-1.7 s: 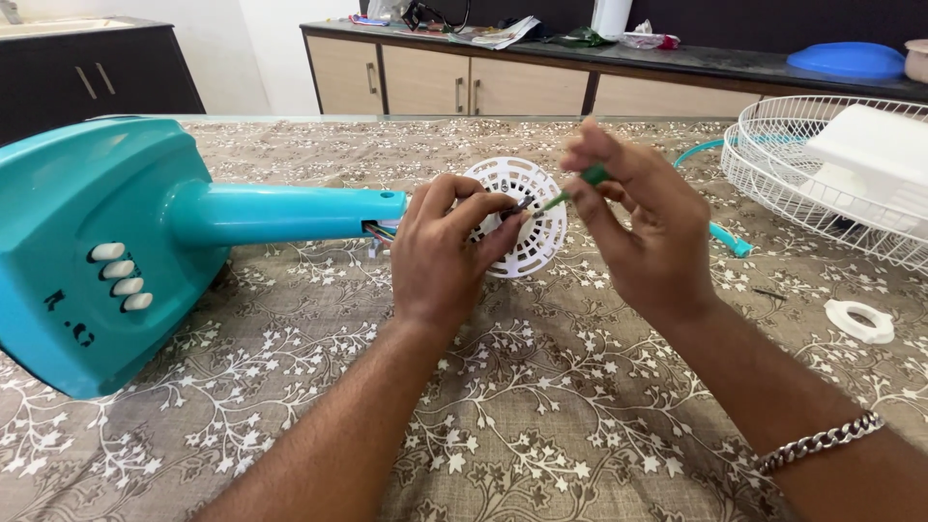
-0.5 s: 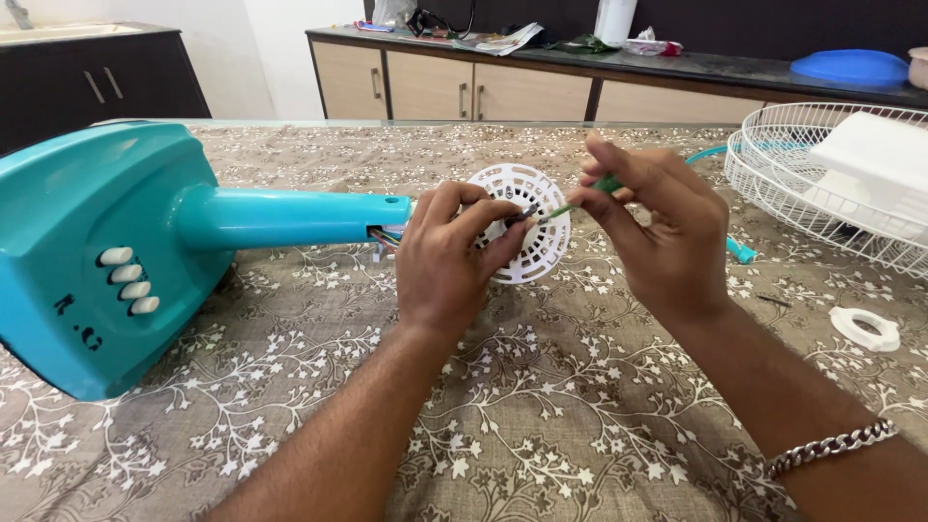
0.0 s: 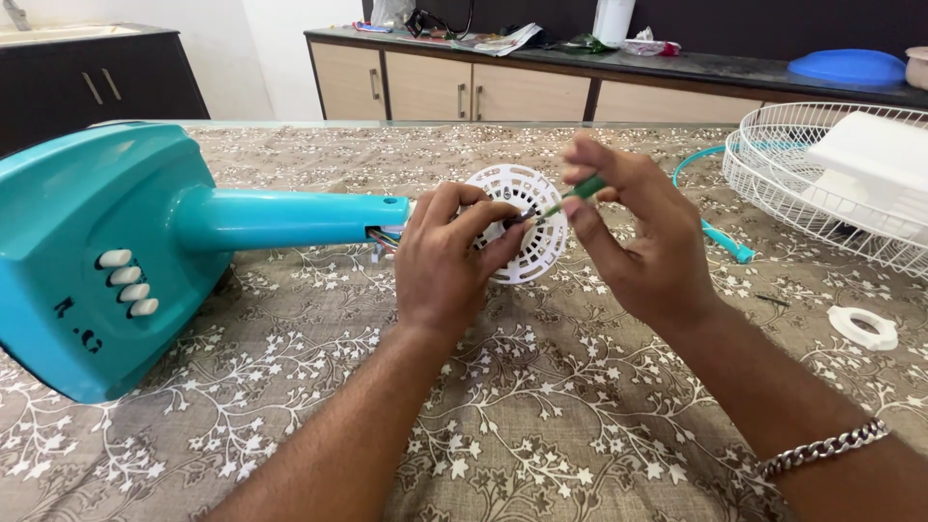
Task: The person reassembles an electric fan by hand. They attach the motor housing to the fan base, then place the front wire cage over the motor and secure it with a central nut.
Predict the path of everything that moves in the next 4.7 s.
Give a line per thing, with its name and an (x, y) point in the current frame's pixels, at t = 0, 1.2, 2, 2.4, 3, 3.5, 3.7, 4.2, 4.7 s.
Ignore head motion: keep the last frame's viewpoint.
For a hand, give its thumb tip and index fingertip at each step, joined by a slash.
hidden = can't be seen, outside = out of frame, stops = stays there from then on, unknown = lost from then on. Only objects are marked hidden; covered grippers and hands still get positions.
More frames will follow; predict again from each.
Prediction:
green screwdriver: (570, 197) (632, 171) (697, 282) (650, 247) (589, 220) (605, 220) (574, 238) (593, 236) (593, 236)
left hand: (530, 232)/(509, 217) (526, 230)/(506, 214) (522, 229)/(506, 214) (519, 222)/(502, 208) (526, 279)/(495, 175) (488, 278)/(451, 163) (488, 268)/(449, 160) (480, 277)/(452, 160) (474, 274)/(455, 166)
right hand: (572, 209)/(577, 152) (601, 179)/(600, 174) (664, 318)/(681, 314) (625, 257)/(642, 281) (563, 211)/(550, 231) (570, 207)/(567, 213) (542, 236)/(540, 226) (563, 230)/(543, 243) (564, 229)/(541, 238)

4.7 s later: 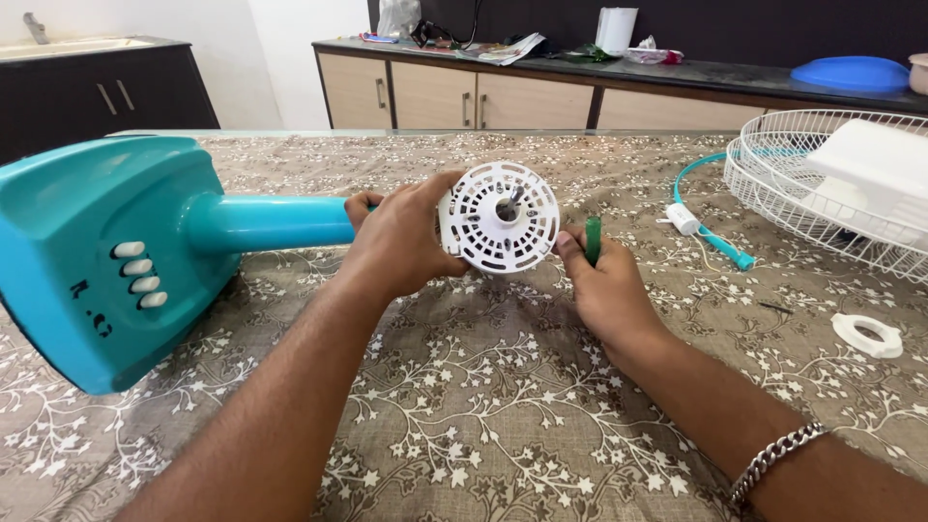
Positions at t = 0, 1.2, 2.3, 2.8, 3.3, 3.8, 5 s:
green screwdriver: (593, 244) (600, 243) (553, 271) (544, 271) (552, 276) (548, 275) (588, 208)
left hand: (476, 282)/(456, 176) (528, 288)/(454, 162) (528, 286)/(459, 173) (526, 288)/(458, 173) (518, 287)/(458, 176) (524, 285)/(459, 178) (524, 293)/(454, 172)
right hand: (564, 237)/(542, 246) (562, 233)/(545, 236) (514, 261)/(516, 245) (510, 260)/(509, 241) (512, 268)/(509, 253) (507, 266)/(510, 249) (582, 213)/(586, 201)

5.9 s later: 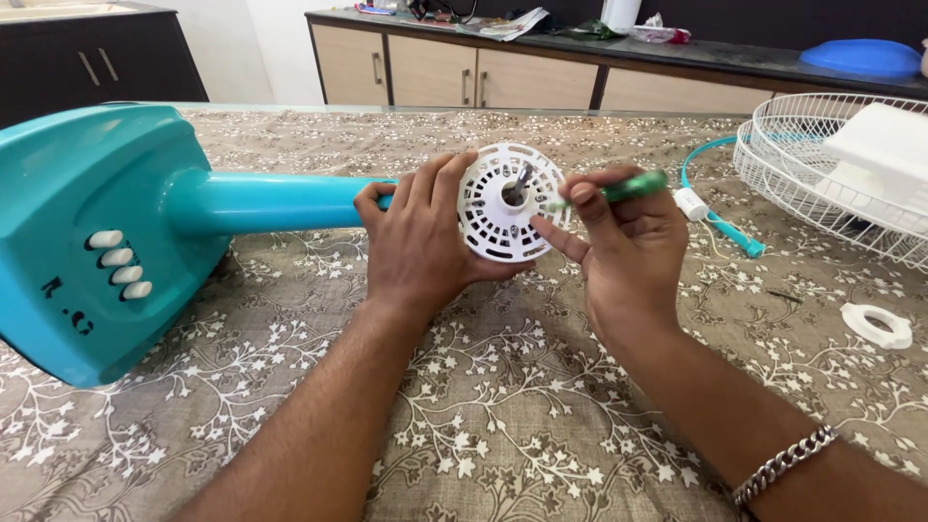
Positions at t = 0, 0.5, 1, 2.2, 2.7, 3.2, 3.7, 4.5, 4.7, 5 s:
green screwdriver: (606, 194) (593, 192) (593, 195) (597, 193) (573, 201) (536, 202) (537, 208) (550, 209) (549, 213) (544, 207)
right hand: (586, 191)/(588, 185) (578, 187)/(575, 170) (577, 191)/(574, 176) (583, 190)/(581, 180) (534, 217)/(544, 192) (523, 215)/(513, 157) (529, 208)/(529, 166) (519, 224)/(526, 176) (557, 215)/(552, 170) (529, 219)/(528, 174)

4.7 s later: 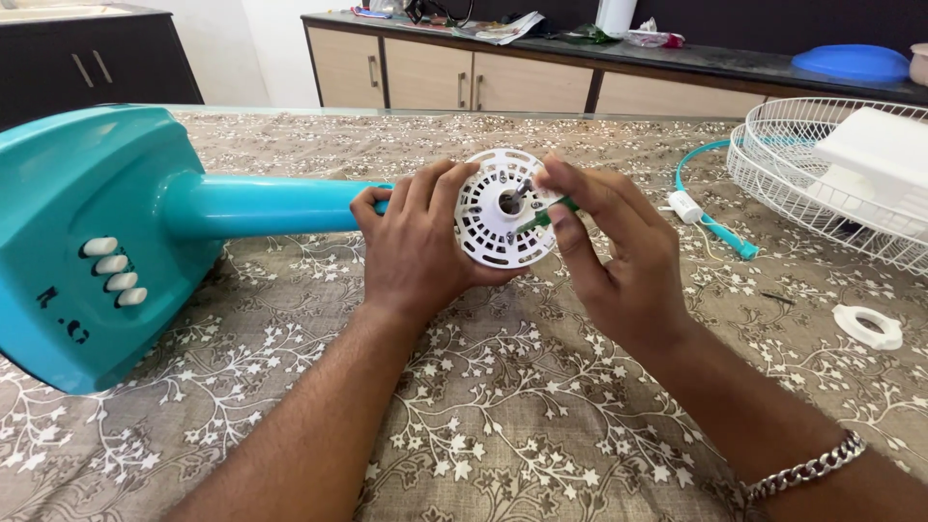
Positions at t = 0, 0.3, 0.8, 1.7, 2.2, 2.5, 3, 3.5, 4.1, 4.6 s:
green screwdriver: (547, 216) (541, 210) (528, 219) (562, 194) (539, 170) (539, 165) (546, 166) (527, 165) (645, 148) (648, 262)
left hand: (524, 280)/(468, 163) (525, 278)/(471, 164) (525, 278)/(470, 159) (531, 283)/(459, 147) (507, 272)/(477, 132) (512, 262)/(473, 132) (509, 254)/(468, 132) (510, 260)/(472, 133) (532, 264)/(466, 133) (522, 311)/(483, 152)
right hand: (555, 218)/(550, 174) (527, 222)/(526, 177) (500, 233)/(513, 199) (556, 199)/(595, 119) (527, 188)/(538, 109) (526, 176)/(539, 113) (517, 175)/(553, 117) (511, 181)/(519, 113) (619, 155)/(651, 95) (634, 274)/(644, 254)

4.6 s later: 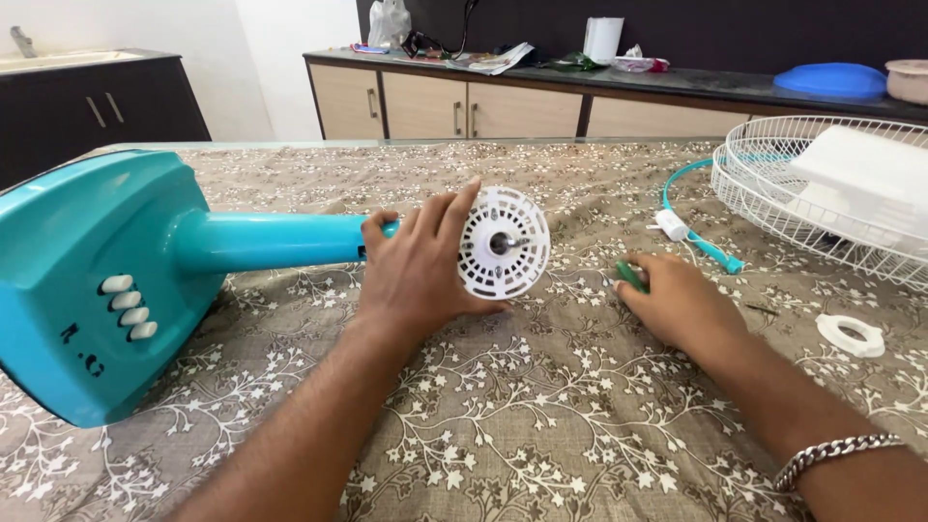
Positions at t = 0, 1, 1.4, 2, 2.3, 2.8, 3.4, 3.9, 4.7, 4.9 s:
green screwdriver: (632, 277) (633, 295) (633, 305) stops
white plastic motor housing: (861, 181) (861, 181) (861, 181) (867, 182) (872, 174) (900, 103) (641, 185) (614, 206) (618, 203) (617, 212)
left hand: (512, 327)/(468, 181) (505, 332)/(469, 196) (509, 326)/(467, 197) (510, 328)/(468, 200) (511, 328)/(467, 200) (511, 325)/(467, 201) (502, 332)/(482, 197) (474, 341)/(487, 220) (360, 207)/(397, 236) (370, 208)/(391, 249)
right hand: (619, 289)/(629, 270) (546, 293)/(551, 253) (709, 199)/(722, 196) (858, 210)/outside (861, 194)/(908, 193) (884, 116)/(911, 102) (643, 221)/(680, 172) (619, 222)/(647, 194) (634, 200)/(674, 187) (638, 203)/(672, 194)

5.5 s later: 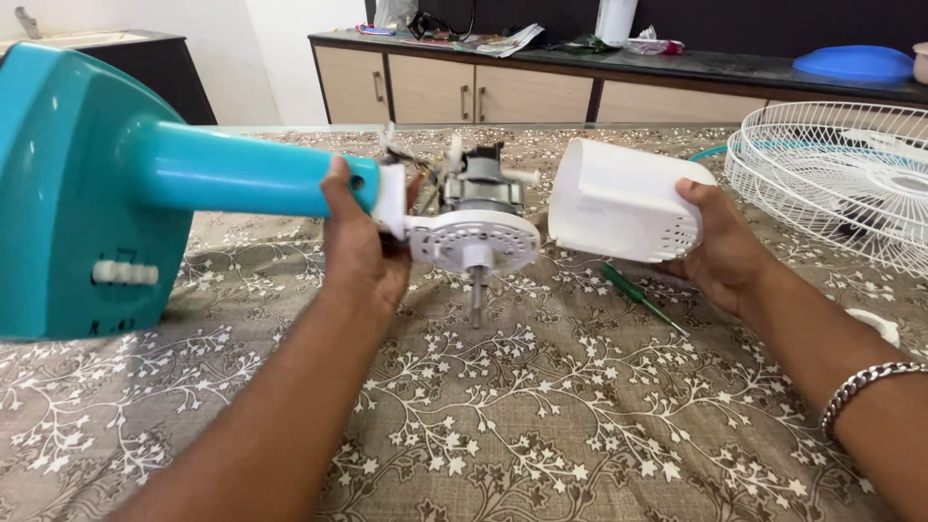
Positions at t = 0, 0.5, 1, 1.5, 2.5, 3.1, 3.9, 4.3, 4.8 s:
teal table fan body with motor: (188, 168) (193, 156) (215, 158) (210, 161) (192, 159) (189, 161) (190, 163) (198, 150) (210, 147)
white plastic motor housing: (629, 203) (578, 212) (567, 243) (622, 194) (634, 229) (583, 232) (508, 209) (490, 233) (494, 241)
left hand: (332, 159)/(369, 170) (312, 166)/(363, 171) (322, 183)/(382, 193) (317, 180)/(385, 189) (290, 184)/(362, 184) (292, 184)/(370, 180) (296, 177)/(389, 182) (301, 175)/(392, 183) (308, 165)/(390, 179)
right hand: (674, 182)/(655, 178) (628, 189)/(633, 151) (612, 311)/(624, 167) (686, 195)/(702, 149) (699, 178)/(666, 185) (628, 167)/(606, 185) (547, 141)/(539, 153) (524, 157)/(519, 176) (527, 184)/(521, 179)

